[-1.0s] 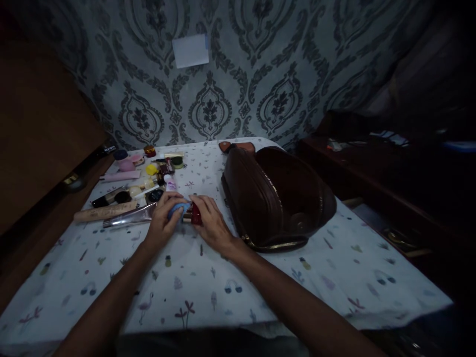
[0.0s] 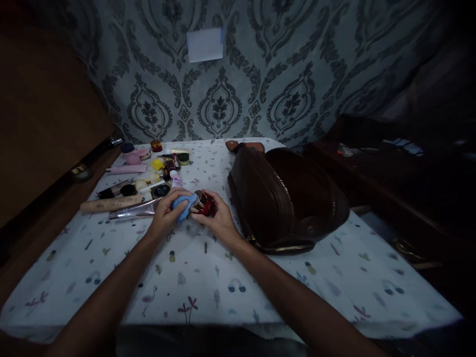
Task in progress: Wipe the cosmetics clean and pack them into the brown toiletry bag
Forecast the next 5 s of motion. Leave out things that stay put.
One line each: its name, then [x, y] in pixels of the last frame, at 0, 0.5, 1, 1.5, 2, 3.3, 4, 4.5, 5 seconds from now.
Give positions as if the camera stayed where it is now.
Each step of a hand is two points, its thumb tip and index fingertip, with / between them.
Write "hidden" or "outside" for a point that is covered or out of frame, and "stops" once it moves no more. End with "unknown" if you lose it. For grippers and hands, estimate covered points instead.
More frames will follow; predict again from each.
red hexagonal jar with gold lid: [204, 204] [201, 202] [211, 197] [208, 198] [205, 202] [202, 203] [204, 202] stops
blue cloth: [184, 205] [180, 212] [192, 213] [193, 215] [189, 213] [182, 204] [185, 205] [186, 208] [189, 207]
left hand: [189, 200]/[192, 199] [188, 197]/[189, 195] [197, 208]/[199, 208] [196, 211]/[200, 212] [196, 210]/[198, 209] [186, 198]/[187, 198] [189, 200]/[192, 199] [191, 202]/[194, 201] [194, 206]/[198, 201]
right hand: [192, 215]/[201, 193] [195, 211]/[198, 191] [200, 204]/[214, 183] [201, 209]/[209, 179] [205, 213]/[202, 184] [193, 214]/[200, 194] [210, 192]/[203, 193] [211, 191]/[207, 193] [213, 189]/[209, 194]

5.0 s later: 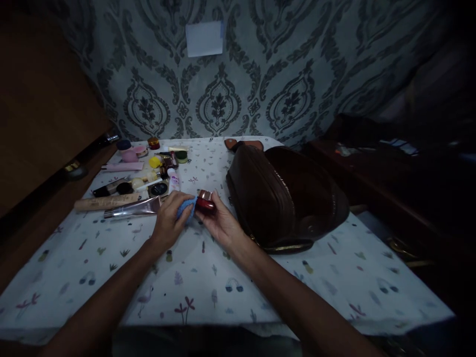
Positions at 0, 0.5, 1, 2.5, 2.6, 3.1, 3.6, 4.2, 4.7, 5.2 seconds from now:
blue cloth: [186, 206] [184, 207] [186, 209] [179, 205] [179, 205] [187, 209] [187, 209] [197, 208] [202, 211] [192, 209]
left hand: [192, 205]/[195, 200] [189, 203]/[193, 199] [192, 206]/[196, 200] [186, 200]/[189, 196] [186, 201]/[190, 196] [192, 207]/[197, 201] [192, 208]/[197, 202] [199, 217]/[209, 213] [204, 222]/[213, 221] [191, 209]/[197, 203]
right hand: [211, 188]/[207, 193] [211, 190]/[205, 191] [209, 190]/[206, 193] [205, 193]/[199, 194] [204, 193]/[199, 195] [205, 194]/[203, 195] [205, 194]/[205, 193] [206, 194]/[207, 197] [212, 190]/[205, 197] [204, 196]/[195, 202]

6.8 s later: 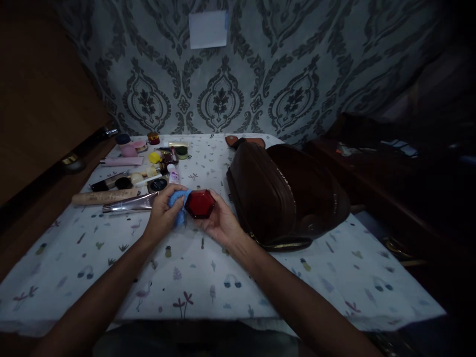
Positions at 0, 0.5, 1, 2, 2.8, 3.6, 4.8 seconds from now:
red hexagonal jar with gold lid: [200, 204] [198, 208] [201, 205] [203, 196] [206, 197] [201, 206] [212, 178]
blue cloth: [178, 205] [177, 204] [180, 201] [191, 206] [186, 205] [179, 206] [209, 211]
left hand: [186, 197]/[187, 194] [185, 197]/[187, 193] [187, 198]/[191, 196] [193, 206]/[199, 202] [188, 201]/[190, 197] [184, 195]/[184, 193] [215, 174]/[214, 170]
right hand: [207, 189]/[202, 192] [203, 192]/[200, 196] [203, 194]/[204, 198] [210, 190]/[203, 196] [210, 193]/[200, 203] [206, 189]/[200, 205] [213, 191]/[227, 163]

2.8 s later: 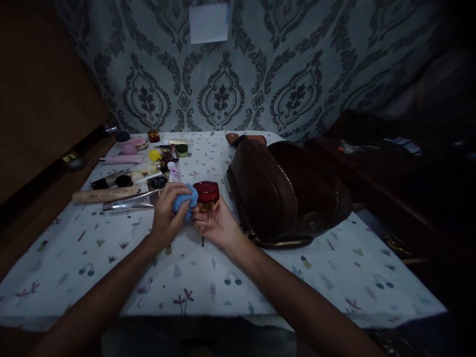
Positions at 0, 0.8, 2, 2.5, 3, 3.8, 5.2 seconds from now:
red hexagonal jar with gold lid: [206, 194] [201, 204] [209, 176] [305, 147] hidden hidden [268, 153]
blue cloth: [186, 202] [179, 203] [210, 208] [233, 192] [253, 179] [251, 178] [225, 175]
brown toiletry bag: [286, 192] [286, 192] [286, 192] [286, 192] [294, 200] [293, 199] [265, 200]
left hand: [188, 199]/[190, 195] [184, 193]/[185, 191] [215, 171]/[214, 167] [280, 167]/[265, 166] [274, 164]/[261, 165] [270, 162]/[256, 166] [242, 153]/[231, 167]
right hand: [210, 190]/[201, 200] [206, 187]/[200, 203] [213, 188]/[227, 159] [344, 138]/[339, 153] unknown

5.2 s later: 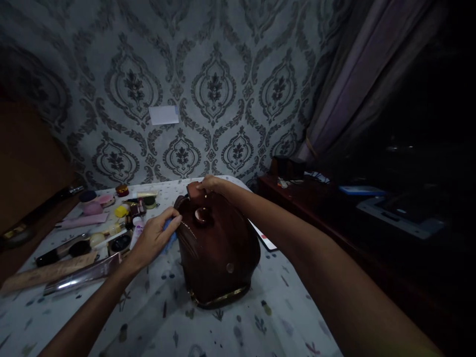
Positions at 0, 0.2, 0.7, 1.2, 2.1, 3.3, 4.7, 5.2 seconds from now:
blue cloth: [170, 235] [163, 233] [166, 232] [167, 233] [172, 233] [169, 237] [137, 259] [165, 223]
brown toiletry bag: [216, 248] [210, 246] [209, 243] [208, 244] [213, 251] [215, 260] [188, 243] [208, 248]
left hand: [181, 216]/[177, 225] [176, 213]/[172, 222] [180, 216]/[177, 224] [180, 216]/[178, 224] [186, 219]/[189, 214] [181, 223]/[182, 210] [146, 247]/[150, 237] [173, 212]/[184, 197]

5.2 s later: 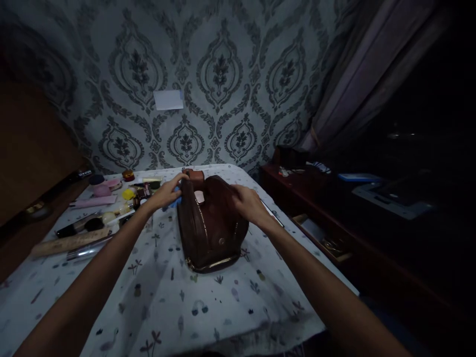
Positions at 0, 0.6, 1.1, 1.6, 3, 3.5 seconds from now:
blue cloth: [173, 202] [187, 198] [187, 196] [189, 192] [121, 235] [122, 216]
black and gold square compact: [130, 220] [130, 220] [130, 220] [130, 220] [134, 222] [136, 228]
metallic rose-silver tube: [88, 250] [88, 250] [88, 250] [88, 250] [97, 250] [100, 248]
left hand: [179, 193]/[190, 180] [188, 192]/[196, 181] [189, 191]/[196, 182] [192, 186]/[196, 180] [120, 224]/[131, 219] [123, 205]/[130, 204]
right hand: [233, 196]/[225, 190] [219, 179]/[222, 171] [198, 165]/[198, 167] [205, 167]/[202, 164] [154, 221]/[150, 213] [162, 220]/[161, 209]

